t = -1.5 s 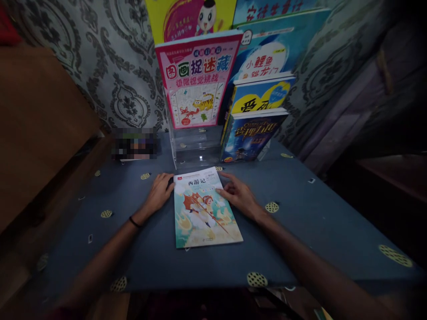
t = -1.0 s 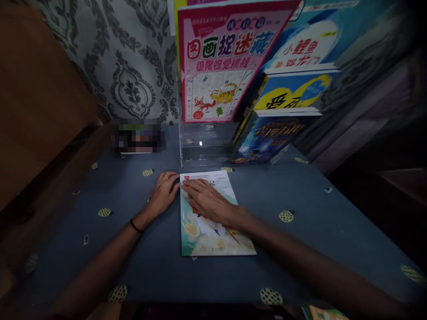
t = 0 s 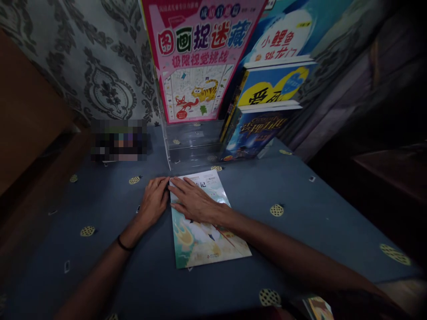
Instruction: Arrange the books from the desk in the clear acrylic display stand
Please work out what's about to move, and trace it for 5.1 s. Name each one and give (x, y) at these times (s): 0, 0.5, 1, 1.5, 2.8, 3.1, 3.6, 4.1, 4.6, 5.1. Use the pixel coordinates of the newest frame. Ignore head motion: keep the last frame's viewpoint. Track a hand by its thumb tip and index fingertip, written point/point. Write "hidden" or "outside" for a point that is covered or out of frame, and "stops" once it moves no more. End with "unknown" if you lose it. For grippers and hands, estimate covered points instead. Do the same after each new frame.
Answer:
left hand: (165, 190)/(172, 178) (166, 190)/(173, 178) (165, 189)/(172, 178) (173, 189)/(174, 178) (220, 206)/(229, 197) (225, 220)/(236, 212) (234, 256)/(249, 252) (233, 257)/(249, 253) (239, 272)/(247, 249) (207, 289)/(205, 251)
right hand: (170, 205)/(167, 189) (183, 204)/(178, 185) (206, 193)/(200, 179) (221, 171)/(210, 168) (226, 170)/(214, 167) (227, 169)/(213, 167) (227, 169)/(213, 167) (209, 191)/(203, 179) (207, 195)/(202, 182) (206, 194)/(201, 182)

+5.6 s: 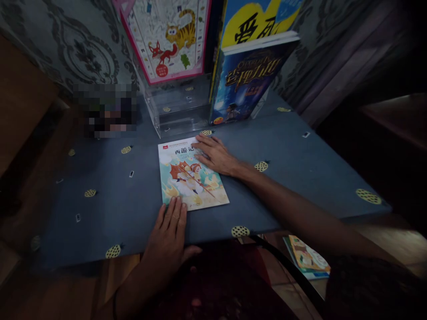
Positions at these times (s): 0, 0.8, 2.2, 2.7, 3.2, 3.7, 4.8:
white and teal Journey to the West book: (190, 173) (190, 173) (190, 173) (190, 173) (190, 173) (192, 175) (179, 186)
left hand: (204, 248)/(187, 204) (246, 255)/(231, 199) (187, 175)/(172, 154) (223, 177)/(212, 149) (215, 228)/(227, 197) (172, 171)/(163, 153) (186, 223)/(198, 206)
right hand: (194, 156)/(189, 146) (195, 156)/(190, 147) (210, 127)/(201, 127) (213, 122)/(202, 126) (209, 127)/(200, 130) (203, 137)/(197, 135) (216, 120)/(201, 130)

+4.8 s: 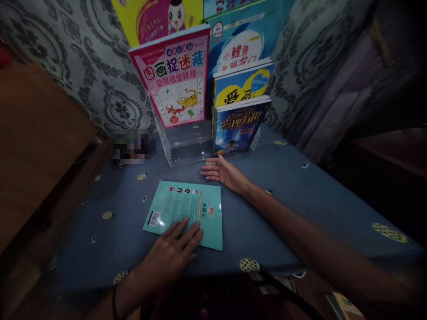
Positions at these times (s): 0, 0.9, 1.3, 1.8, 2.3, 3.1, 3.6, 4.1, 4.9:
white and teal Journey to the West book: (185, 212) (190, 213) (189, 211) (189, 215) (182, 195) (167, 187) (170, 147) (172, 66) (174, 75)
left hand: (192, 251)/(203, 233) (177, 197)/(171, 181) (168, 206)/(162, 188) (188, 250)/(188, 209) (156, 202)/(160, 213) (133, 190)/(144, 187) (140, 157)/(141, 157) (137, 84)/(136, 84) (147, 89)/(149, 88)
right hand: (217, 154)/(205, 161) (200, 177)/(195, 178) (175, 232)/(168, 204) (203, 202)/(200, 186) (212, 191)/(203, 191) (184, 191)/(184, 187) (186, 154)/(185, 146) (194, 72)/(191, 54) (197, 78)/(197, 67)

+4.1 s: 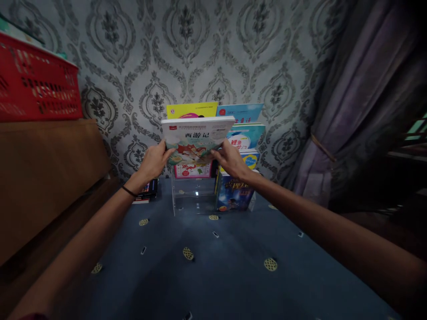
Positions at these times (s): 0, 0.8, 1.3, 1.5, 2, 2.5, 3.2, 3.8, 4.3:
white and teal Journey to the West book: (195, 143) (194, 147) (192, 148) (192, 155) stops
left hand: (171, 149)/(169, 148) (175, 152)/(175, 150) stops
right hand: (211, 151)/(210, 141) (211, 153)/(211, 147) (208, 152)/(209, 144) (208, 153)/(208, 143) (210, 155)/(210, 144) (208, 155)/(208, 147) (205, 154)/(203, 145) (204, 159)/(204, 144) (247, 137)/(249, 129)

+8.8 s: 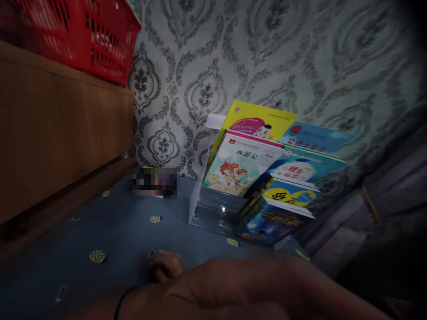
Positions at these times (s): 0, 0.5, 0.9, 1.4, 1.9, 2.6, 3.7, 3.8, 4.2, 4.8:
dark blue military sports book: (153, 180) (153, 180) (153, 180) (155, 180) (154, 182) (154, 246) (202, 282) (200, 286) (193, 285) (193, 284)

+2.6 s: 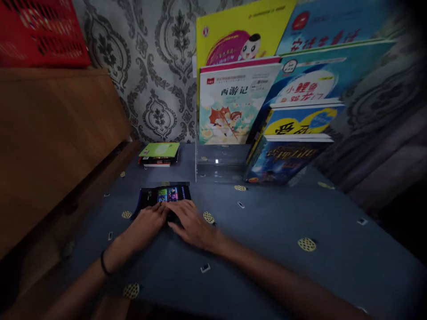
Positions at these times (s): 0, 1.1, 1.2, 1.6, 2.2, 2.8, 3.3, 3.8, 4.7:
dark blue military sports book: (163, 202) (201, 218) (203, 222) stops
left hand: (158, 217)/(169, 209) (185, 208)/(181, 216) (183, 210)/(175, 222) (177, 195)/(184, 192) (176, 194)/(184, 191) (180, 194)/(185, 191) (191, 194)/(194, 192) (200, 196)/(214, 192) (204, 198)/(216, 194)
right hand: (170, 222)/(162, 205) (216, 199)/(224, 211) (215, 202)/(225, 214) (219, 202)/(219, 209) (197, 209)/(191, 198) (216, 195)/(208, 190) (218, 189)/(210, 186) (221, 185)/(213, 182) (221, 186)/(212, 184)

